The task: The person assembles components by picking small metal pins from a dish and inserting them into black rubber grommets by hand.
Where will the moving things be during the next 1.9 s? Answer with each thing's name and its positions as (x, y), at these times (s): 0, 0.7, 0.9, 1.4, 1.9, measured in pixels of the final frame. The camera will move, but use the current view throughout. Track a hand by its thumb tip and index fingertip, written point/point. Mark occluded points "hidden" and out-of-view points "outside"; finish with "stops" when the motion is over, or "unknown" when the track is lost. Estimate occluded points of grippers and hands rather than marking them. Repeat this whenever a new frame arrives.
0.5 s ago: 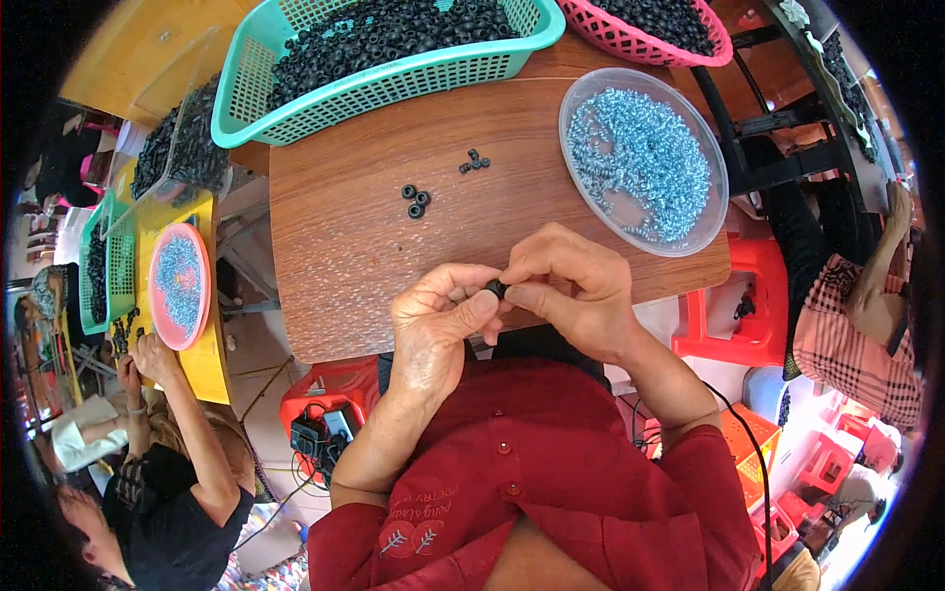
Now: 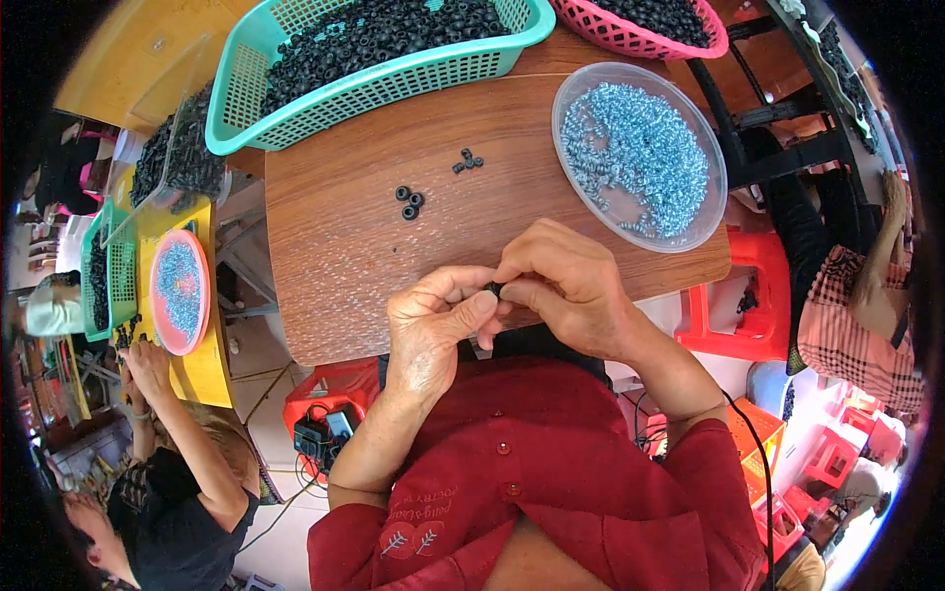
left hand: (490, 295)/(492, 275) (478, 285)/(484, 276) (472, 276)/(478, 267) (471, 273)/(495, 276) (479, 274)/(499, 278)
right hand: (510, 293)/(512, 282) (505, 297)/(503, 269) (492, 303)/(493, 258) (494, 298)/(501, 258) (499, 301)/(495, 266)

